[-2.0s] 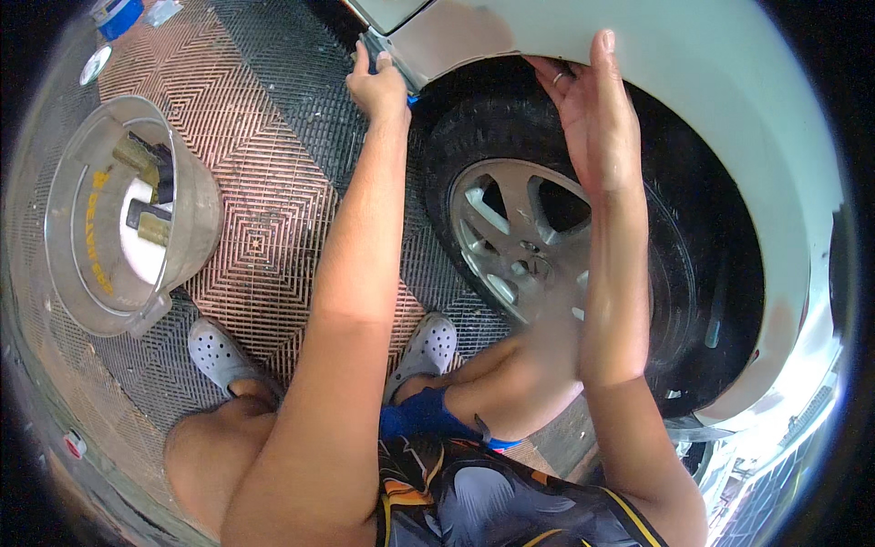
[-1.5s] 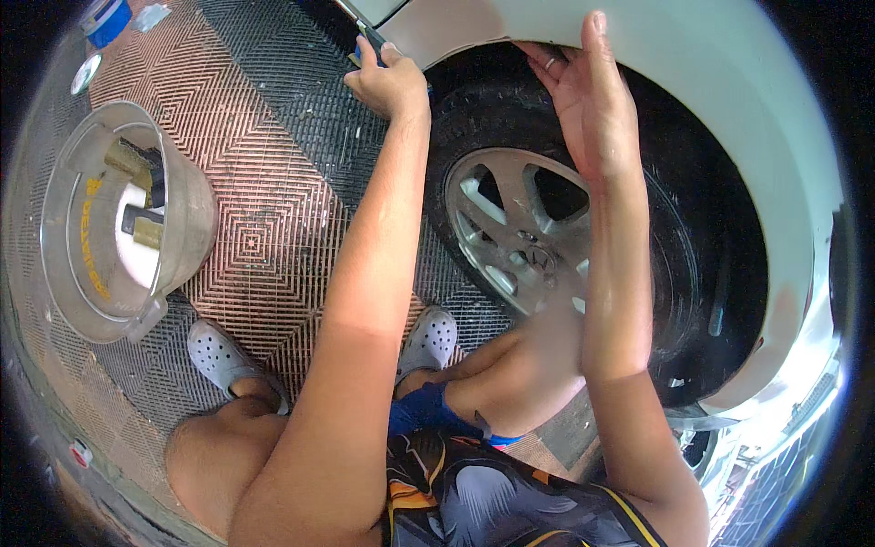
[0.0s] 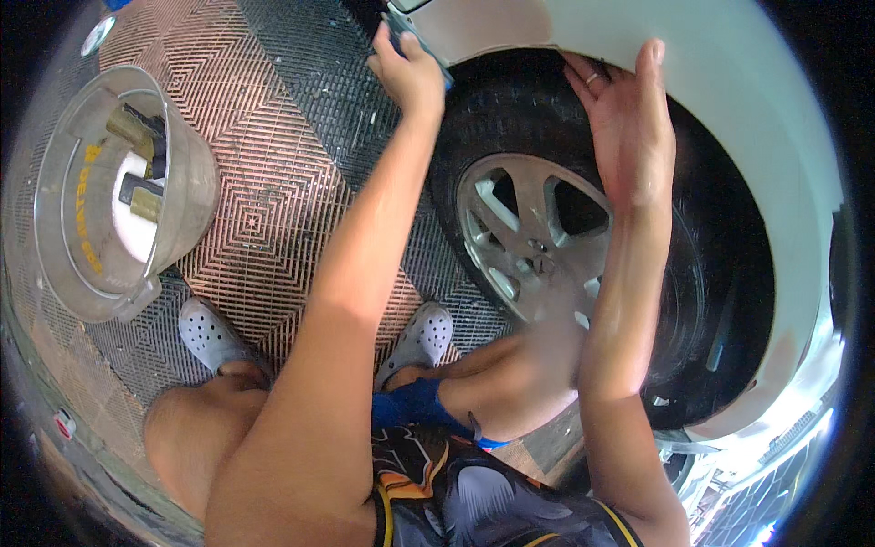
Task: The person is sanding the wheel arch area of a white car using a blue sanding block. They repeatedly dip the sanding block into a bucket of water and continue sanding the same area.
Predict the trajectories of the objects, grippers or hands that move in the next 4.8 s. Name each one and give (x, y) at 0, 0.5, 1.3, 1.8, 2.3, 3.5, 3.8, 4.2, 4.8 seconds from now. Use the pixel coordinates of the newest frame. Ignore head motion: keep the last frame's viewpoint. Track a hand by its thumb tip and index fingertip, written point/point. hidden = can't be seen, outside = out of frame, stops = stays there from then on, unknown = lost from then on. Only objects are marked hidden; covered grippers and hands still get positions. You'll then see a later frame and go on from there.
blue sanding block: (416, 46) (411, 48) (432, 60) (432, 58) (367, 76) (439, 19) (441, 27) (517, 16) (450, 35)
left hand: (410, 41)/(383, 30) (406, 40)/(381, 28) (414, 50)/(395, 42) (413, 46)/(396, 39) (366, 62)/(331, 51) (465, 14)/outside (464, 18)/(431, 3) (533, 0)/outside (461, 25)/(429, 8)
right hand: (660, 43)/(602, 14) (663, 40)/(599, 9) (669, 53)/(607, 19) (663, 47)/(599, 16) (660, 42)/(595, 10) (656, 38)/(588, 12) (651, 35)/(583, 11) (658, 43)/(590, 16) (657, 47)/(593, 19)

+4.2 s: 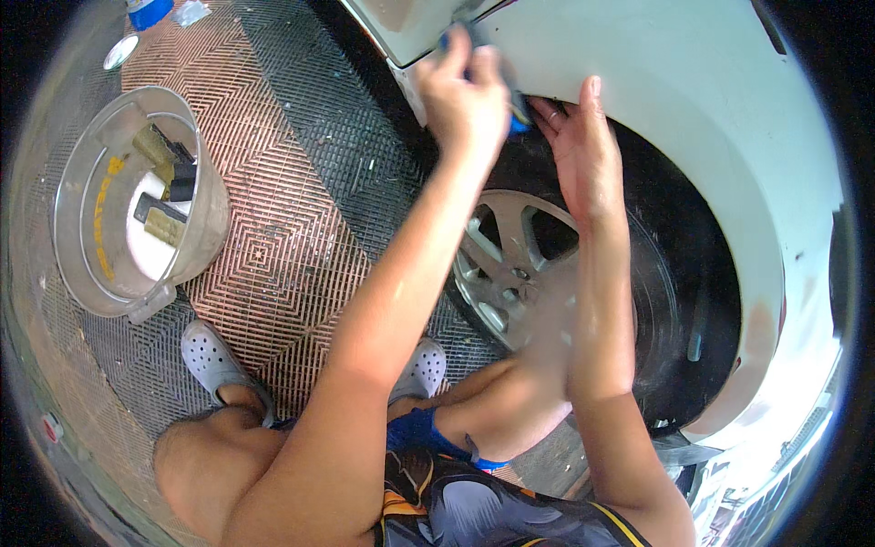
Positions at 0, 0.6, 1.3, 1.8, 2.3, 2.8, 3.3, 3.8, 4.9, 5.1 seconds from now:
blue sanding block: (492, 71) (440, 89) (522, 68) (421, 77) (418, 87) (504, 58) (423, 87) (497, 62) (445, 84) (395, 84)
left hand: (504, 56)/(475, 29) (449, 80)/(423, 65) (531, 82)/(502, 47) (441, 71)/(415, 56) (434, 81)/(409, 66) (526, 73)/(501, 36) (441, 81)/(414, 62) (511, 73)/(482, 39) (462, 84)/(433, 60) (392, 64)/(375, 49)

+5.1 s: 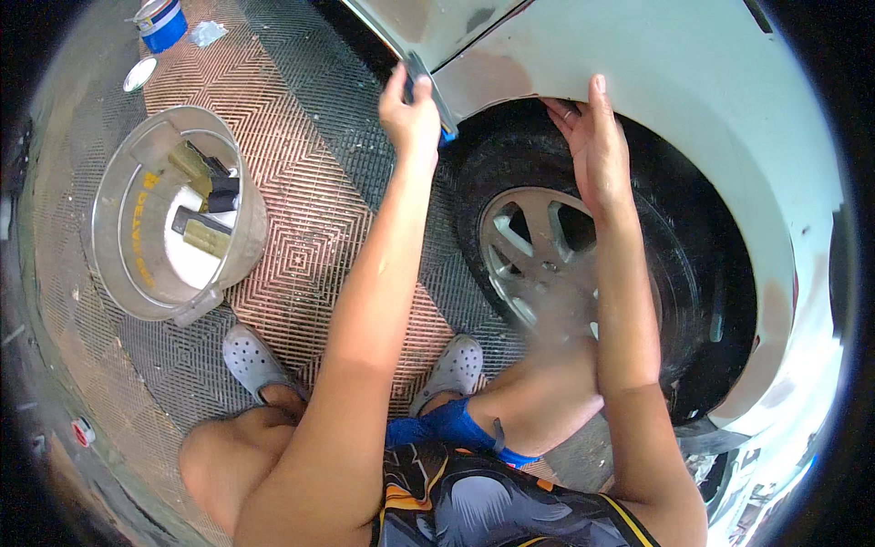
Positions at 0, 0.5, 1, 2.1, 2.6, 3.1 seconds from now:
blue sanding block: (428, 96) (159, 63) (168, 81) (126, 88) (141, 80) (158, 70)
left hand: (424, 77)/(406, 63) (142, 19)/(151, 13) (131, 57)/(137, 54) (115, 79)/(124, 75) (131, 69)/(140, 67) (142, 60)/(150, 56)
right hand: (598, 81)/(564, 71) (257, 196)/(264, 185) (266, 232)/(270, 226) (440, 116)/(424, 78) (212, 228)/(210, 215) (247, 248)/(258, 245)

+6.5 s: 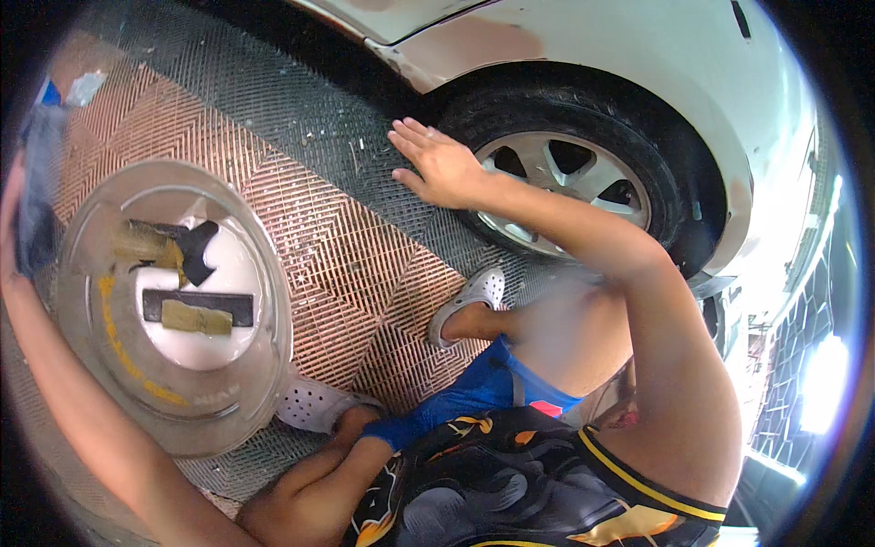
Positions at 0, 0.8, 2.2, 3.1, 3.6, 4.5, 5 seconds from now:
blue sanding block: (41, 185) (165, 284) (502, 43) (467, 59) (431, 56) (530, 29) (469, 44)
right hand: (399, 174)/(396, 133) (539, 49)/(509, 41) (603, 94)/(573, 57) (607, 100)/(583, 62) (600, 96)/(580, 60) (632, 103)/(623, 71) (648, 104)/(637, 69)

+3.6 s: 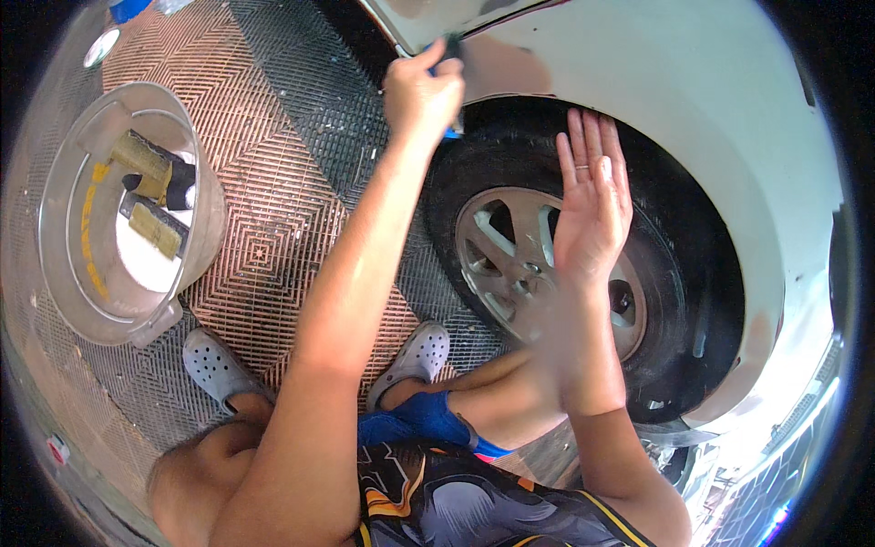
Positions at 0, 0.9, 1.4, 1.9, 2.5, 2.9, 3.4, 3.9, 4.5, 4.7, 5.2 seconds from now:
blue sanding block: (450, 79) (547, 62) (479, 69) (505, 46) (473, 68) (461, 81) (439, 98) (406, 82) (436, 93) (427, 95) (434, 108)
left hand: (452, 62)/(439, 42) (577, 78)/(544, 38) (477, 53)/(441, 37) (520, 43)/(486, 21) (483, 57)/(450, 40) (463, 77)/(432, 59) (423, 82)/(398, 67) (403, 69)/(379, 59) (428, 72)/(404, 60) (419, 81)/(396, 69) (431, 97)/(408, 81)
right hand: (609, 156)/(604, 117) (651, 180)/(654, 143) (670, 183)/(670, 141) (667, 187)/(668, 145) (649, 176)/(653, 133) (639, 168)/(646, 130) (589, 173)/(610, 131) (551, 156)/(558, 116) (562, 172)/(569, 127) (558, 176)/(562, 131) (565, 173)/(567, 129)

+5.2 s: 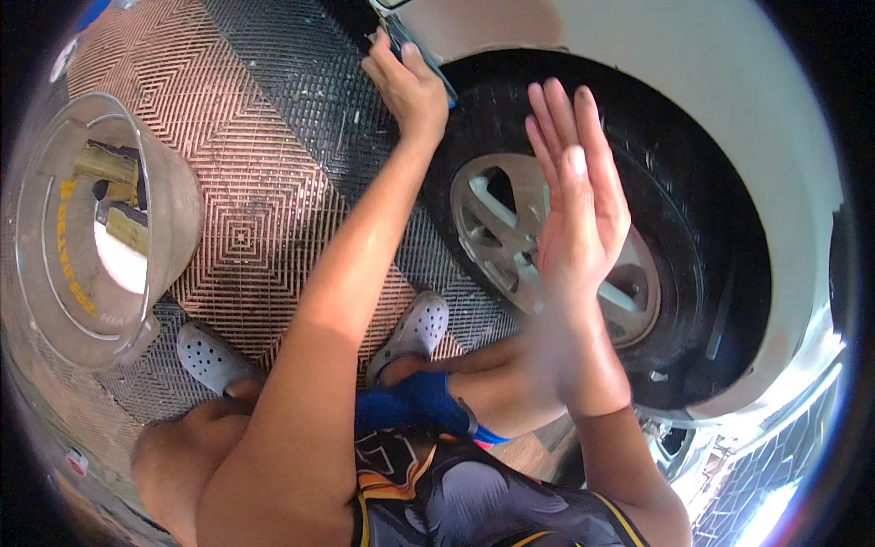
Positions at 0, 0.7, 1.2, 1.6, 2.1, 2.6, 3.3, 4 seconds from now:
blue sanding block: (417, 60) (363, 29) (449, 41) (411, 46) (350, 93) (205, 62) hidden hidden
left hand: (413, 48)/(385, 32) outside (471, 68)/(441, 12) (445, 71)/(421, 32) (380, 98)/(340, 71) unknown
right hand: (579, 142)/(580, 84) (506, 100)/(521, 47) (516, 184)/(516, 139) (545, 240)/(545, 203) (516, 228)/(517, 195) (134, 299)/(141, 283) (173, 251)/(184, 242) (465, 70)/outside

